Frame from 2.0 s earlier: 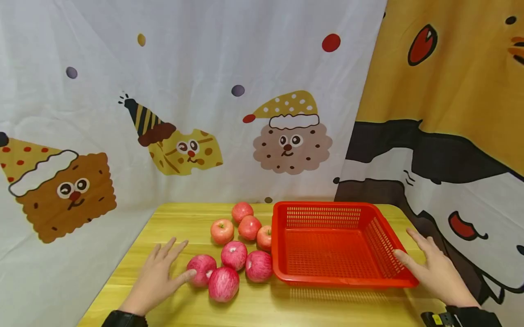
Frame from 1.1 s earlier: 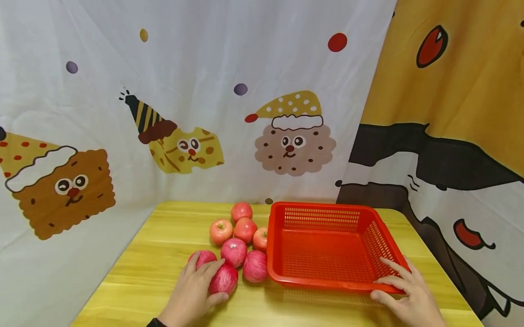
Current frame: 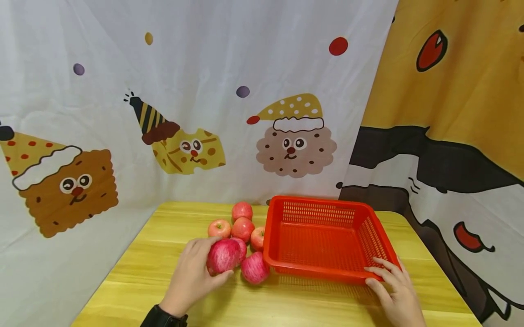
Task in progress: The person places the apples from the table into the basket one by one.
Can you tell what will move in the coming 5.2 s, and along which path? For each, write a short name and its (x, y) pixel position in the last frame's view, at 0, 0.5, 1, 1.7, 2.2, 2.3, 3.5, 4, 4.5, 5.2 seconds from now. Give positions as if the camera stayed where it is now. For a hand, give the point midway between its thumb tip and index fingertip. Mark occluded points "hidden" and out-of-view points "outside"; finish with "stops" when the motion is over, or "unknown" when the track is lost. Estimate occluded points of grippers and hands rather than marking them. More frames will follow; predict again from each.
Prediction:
dark pink apple: (224, 256) (275, 232) (287, 245) (343, 224) stops
dark pink apple: (255, 268) (255, 268) (255, 268) (255, 268) (258, 270) (258, 269) (267, 242) (287, 245) stops
left hand: (229, 257) (279, 231) (288, 237) (279, 245) (264, 270) (265, 270) (274, 241) (291, 242) (258, 245) (211, 260)
right hand: (368, 277) (363, 266) stops

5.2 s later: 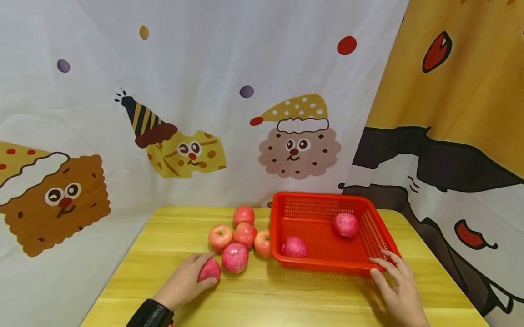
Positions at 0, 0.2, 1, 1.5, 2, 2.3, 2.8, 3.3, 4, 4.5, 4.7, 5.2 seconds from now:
dark pink apple: (208, 272) (206, 271) (272, 220) (305, 226) (306, 226) (310, 235) stops
dark pink apple: (235, 257) (235, 257) (235, 257) (235, 257) (235, 257) (235, 257) (235, 257) (235, 257) (245, 264) (248, 266) stops
left hand: (216, 269) (214, 269) (274, 216) (307, 220) (306, 222) (306, 233) (269, 226) (225, 245) (251, 260) (255, 265) stops

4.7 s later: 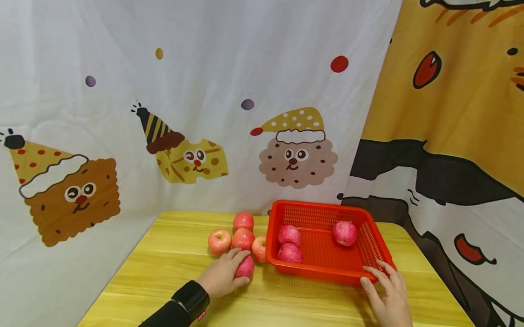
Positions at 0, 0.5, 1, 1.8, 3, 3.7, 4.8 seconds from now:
dark pink apple: (242, 267) (242, 271) (240, 269) (282, 239) (333, 259) stops
orange-red apple: (260, 249) (260, 249) (260, 249) hidden hidden hidden (261, 263)
left hand: (250, 268) (249, 272) (249, 269) (293, 243) (280, 251) (269, 260) (270, 271)

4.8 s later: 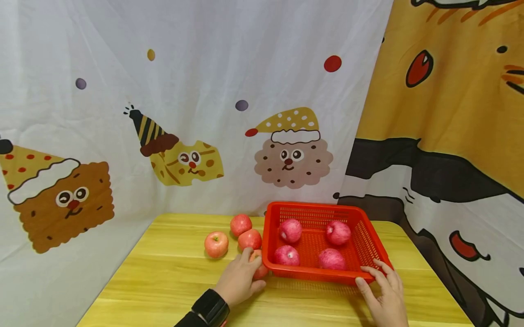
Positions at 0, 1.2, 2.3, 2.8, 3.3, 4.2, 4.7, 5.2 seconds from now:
orange-red apple: (258, 264) (249, 273) (249, 276) (248, 264) (278, 241) (308, 250) stops
left hand: (267, 273) (258, 280) (258, 282) (257, 269) (289, 245) (294, 256) stops

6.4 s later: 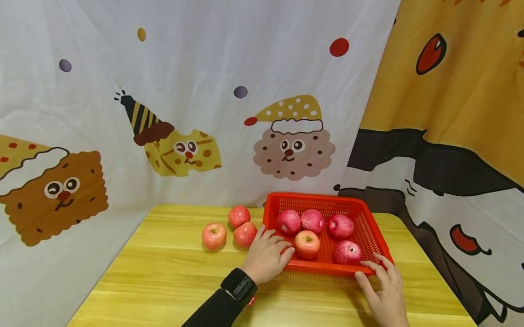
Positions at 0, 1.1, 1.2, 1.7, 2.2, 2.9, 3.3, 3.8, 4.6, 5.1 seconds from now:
orange-red apple: (245, 234) (245, 234) (245, 234) hidden hidden hidden (249, 237) (251, 219) (299, 251) (295, 251)

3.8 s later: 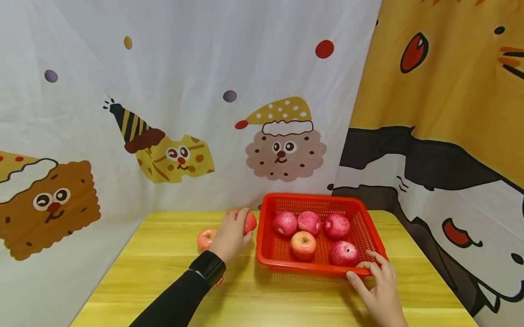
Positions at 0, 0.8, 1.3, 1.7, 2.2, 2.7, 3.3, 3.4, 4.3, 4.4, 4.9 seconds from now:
orange-red apple: (245, 222) (293, 252) (289, 252) stops
peach-colored apple: (207, 240) (207, 240) (207, 240) (207, 240) (207, 240) (211, 238) (212, 240) (212, 240) (252, 228) (258, 229) (278, 237)
left hand: (253, 223) (284, 251) (283, 249) (281, 245) (263, 232) (221, 231) (221, 238) (221, 239) (262, 225) (270, 226) (289, 236)

